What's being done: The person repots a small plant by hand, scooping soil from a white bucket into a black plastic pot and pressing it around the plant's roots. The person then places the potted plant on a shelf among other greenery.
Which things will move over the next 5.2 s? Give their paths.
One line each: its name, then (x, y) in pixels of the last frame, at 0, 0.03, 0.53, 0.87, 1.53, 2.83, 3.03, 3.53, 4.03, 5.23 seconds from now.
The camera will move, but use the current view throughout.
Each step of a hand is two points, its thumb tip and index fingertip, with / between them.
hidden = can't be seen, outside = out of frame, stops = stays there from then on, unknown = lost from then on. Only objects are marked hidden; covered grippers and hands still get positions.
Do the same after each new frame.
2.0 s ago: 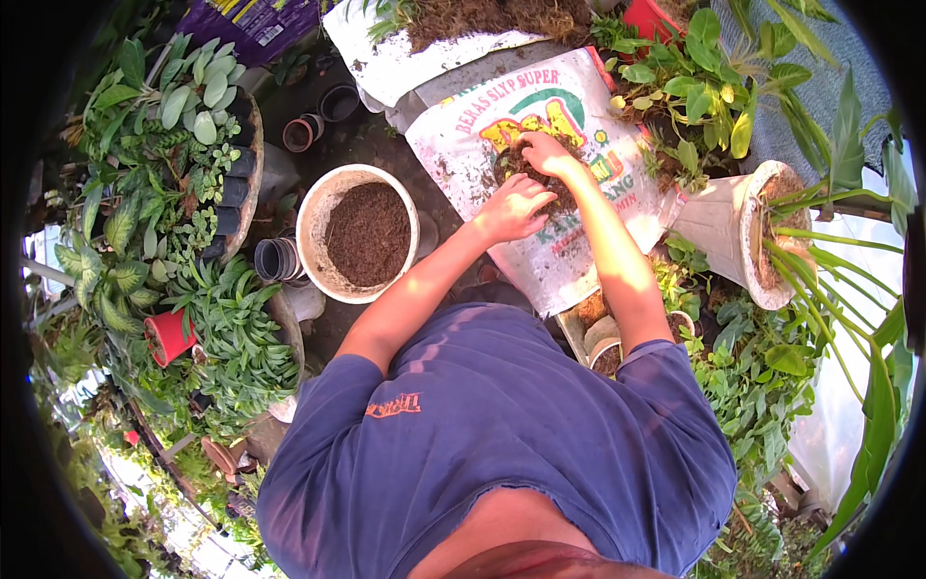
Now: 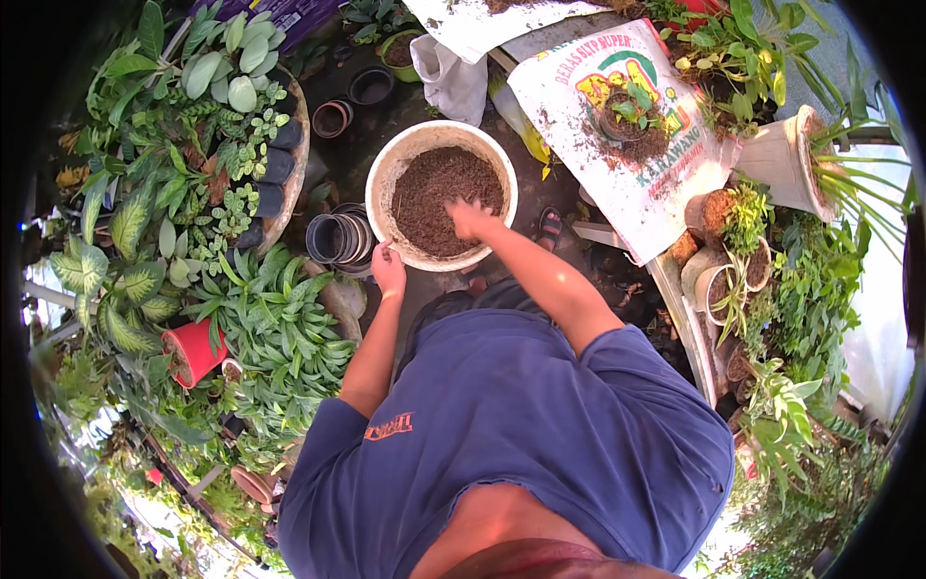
small pot with broad-leaved seedling: (624, 119) (624, 119) (624, 119) (624, 119) (619, 131) (683, 345) (696, 359) (703, 325) (704, 316) (707, 315)
left hand: (393, 250)/(391, 241) (391, 250)/(389, 240) (417, 225)/(418, 215) (480, 201)/(481, 189) (777, 479)/(793, 458) (624, 245)/(622, 240) (642, 275)/(646, 275) (669, 321)/(673, 318) (670, 323)/(672, 313) (643, 299)/(642, 289)
right hand: (448, 207)/(446, 193) (448, 218)/(446, 204) (584, 165)/(584, 159) (627, 135)/(629, 133) (625, 148)/(629, 146) (659, 357)/(660, 352) (673, 369)/(673, 366) (690, 329)/(688, 328) (690, 323)/(686, 322) (660, 316)/(649, 313)

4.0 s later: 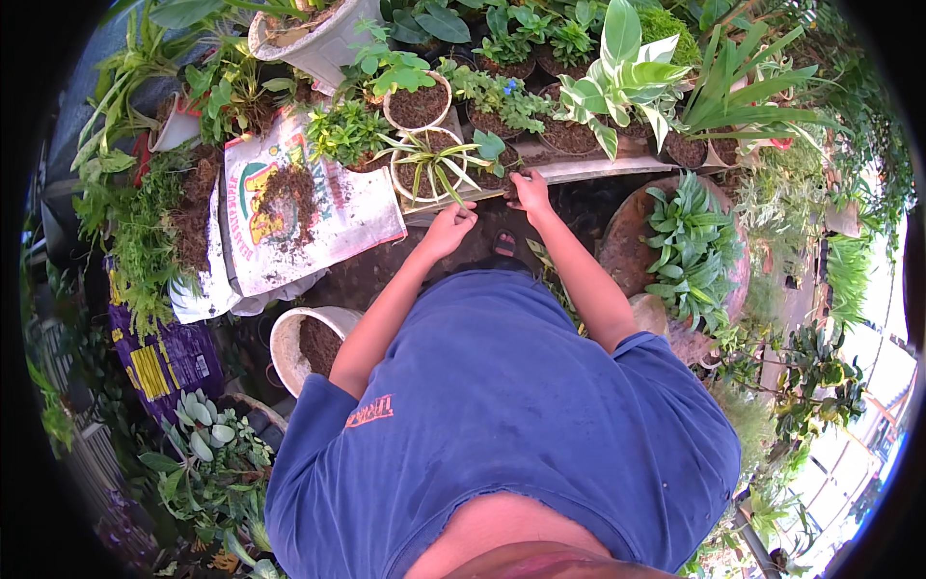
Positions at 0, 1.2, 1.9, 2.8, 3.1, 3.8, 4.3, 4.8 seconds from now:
black plastic pot: (326, 434) (326, 434) (326, 434) (326, 434) (334, 431) (284, 443) (278, 316) (274, 193)
left hand: (474, 219)/(473, 208) (418, 259)/(419, 246) (333, 381)/(327, 375) (344, 435)/(351, 432) (347, 433)/(352, 435) (298, 448)/(301, 450) (296, 368)/(292, 361) (290, 342)/(289, 335)
right hand: (511, 175)/(516, 174) (470, 224)/(467, 232) (328, 304)/(330, 309) (306, 379)/(310, 382) (324, 398)/(328, 399) (286, 406)/(286, 397) (293, 294)/(292, 287) (291, 179)/(293, 175)

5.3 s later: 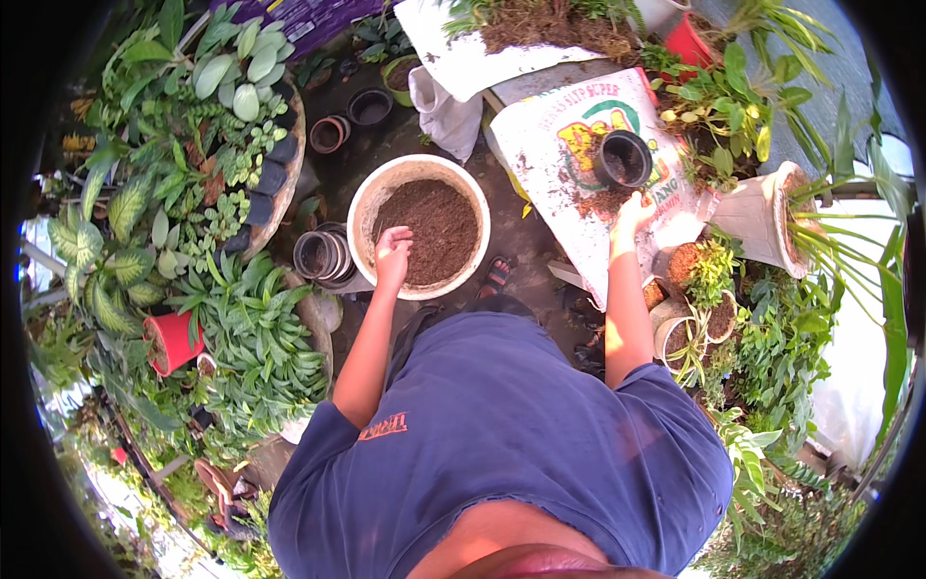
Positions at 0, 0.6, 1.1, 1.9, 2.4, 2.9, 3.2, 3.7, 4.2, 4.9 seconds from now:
left hand: (404, 242)/(406, 229) (362, 236)/(357, 233) (362, 239)/(357, 234) (363, 237)/(359, 232) (365, 232)/(371, 227) (504, 191)/(514, 191) (520, 188)/(527, 189) (509, 185)/(517, 185) (433, 203)/(441, 200) (368, 249)/(374, 247)
right hand: (632, 191)/(642, 189) (439, 250)/(454, 226) (419, 274)/(433, 254) (417, 252)/(427, 250) (451, 209)/(441, 207) (636, 141)/(623, 132) (618, 151)/(621, 143) (602, 166)/(601, 162) (536, 147)/(536, 147) (435, 247)/(433, 241)

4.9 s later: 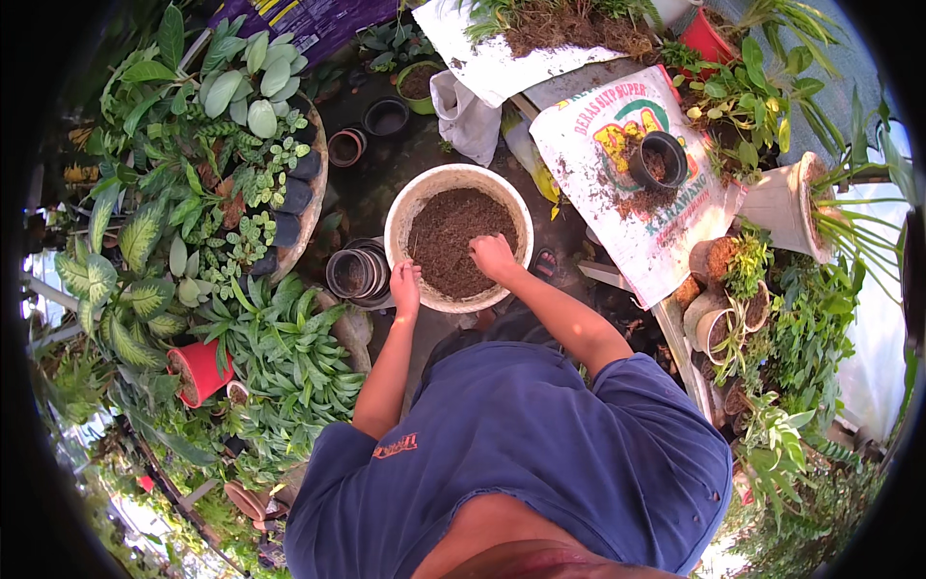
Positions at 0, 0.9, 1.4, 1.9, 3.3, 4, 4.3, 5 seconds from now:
small striped spider plant: hidden hidden hidden hidden (566, 99) (663, 151) (643, 150) (659, 150)
left hand: (407, 262)/(413, 260) (478, 176)/(483, 175) (506, 58)/(497, 54) (490, 24)/(477, 36) (566, 90)/(558, 87) (598, 136)/(592, 122) (534, 171)/(532, 161) (414, 274)/(385, 264)
right hand: (476, 256)/(474, 251) (524, 193)/(520, 176) (606, 158)/(600, 144) (609, 201)/(601, 189) (575, 136)/(582, 120) (664, 155)/(668, 152) (659, 160)/(661, 152) (487, 242)/(494, 219)

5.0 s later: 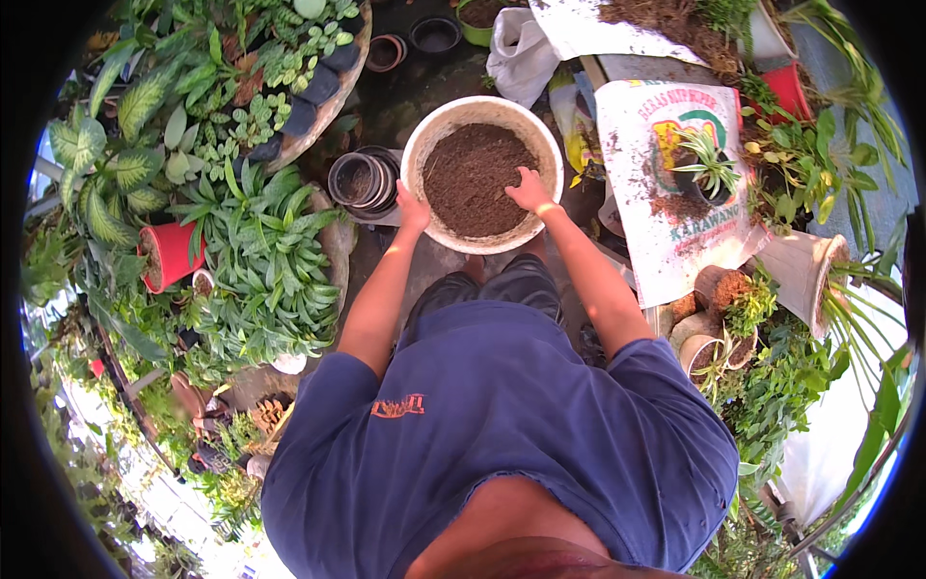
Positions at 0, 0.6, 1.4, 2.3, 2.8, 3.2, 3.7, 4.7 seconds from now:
small striped spider plant: (710, 165) (710, 165) (710, 165) (710, 165) (710, 165) (711, 172) (716, 179) (725, 145)
left hand: (422, 198)/(395, 179) (429, 213)/(401, 180) (425, 197)/(417, 194) (406, 176)/(404, 169) (678, 173)/(694, 153) (695, 169)/(718, 163) (709, 164)/(719, 167) (710, 149)/(722, 130)
right hand: (509, 188)/(523, 168) (479, 223)/(503, 211) (469, 232)/(487, 215) (529, 162)/(510, 161) (696, 214)/(689, 206) (719, 241)/(714, 231) (722, 233)/(719, 224) (685, 167)/(680, 160)

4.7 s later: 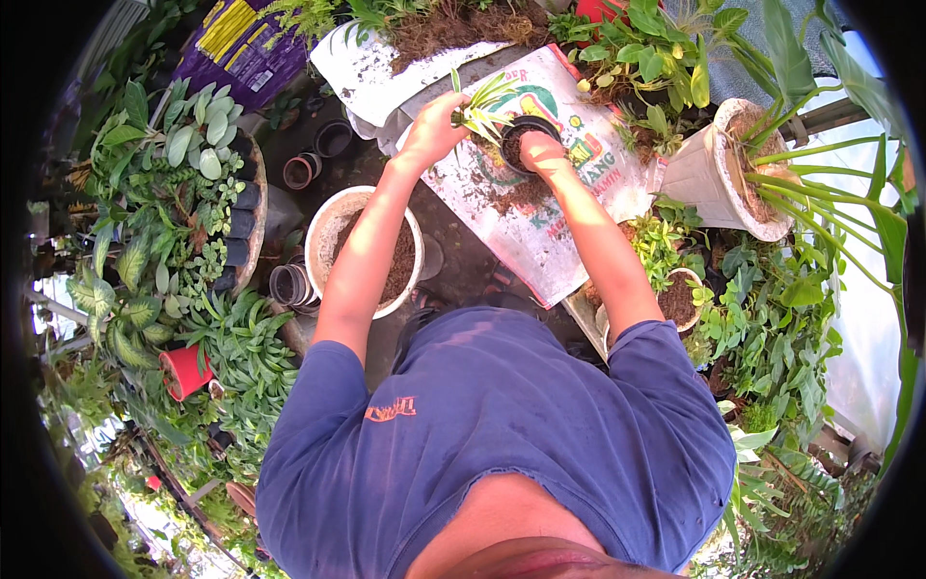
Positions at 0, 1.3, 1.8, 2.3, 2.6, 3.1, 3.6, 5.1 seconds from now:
small striped spider plant: (482, 110) (514, 106) (540, 133) (523, 135) (512, 141) stops
left hand: (468, 126)/(468, 101) (504, 119)/(505, 96) (527, 138)/(534, 120) (507, 135)/(505, 111) (404, 194)/(404, 183) (332, 292)/(323, 293) (338, 291)/(334, 288) (309, 286)/(307, 278)
right hand: (525, 148)/(521, 144) (540, 149)/(530, 140) (572, 174)/(574, 166) (563, 180)/(566, 171) (506, 177)/(505, 169) (390, 255)/(398, 235) (368, 299)/(375, 281) (352, 231)/(346, 239)

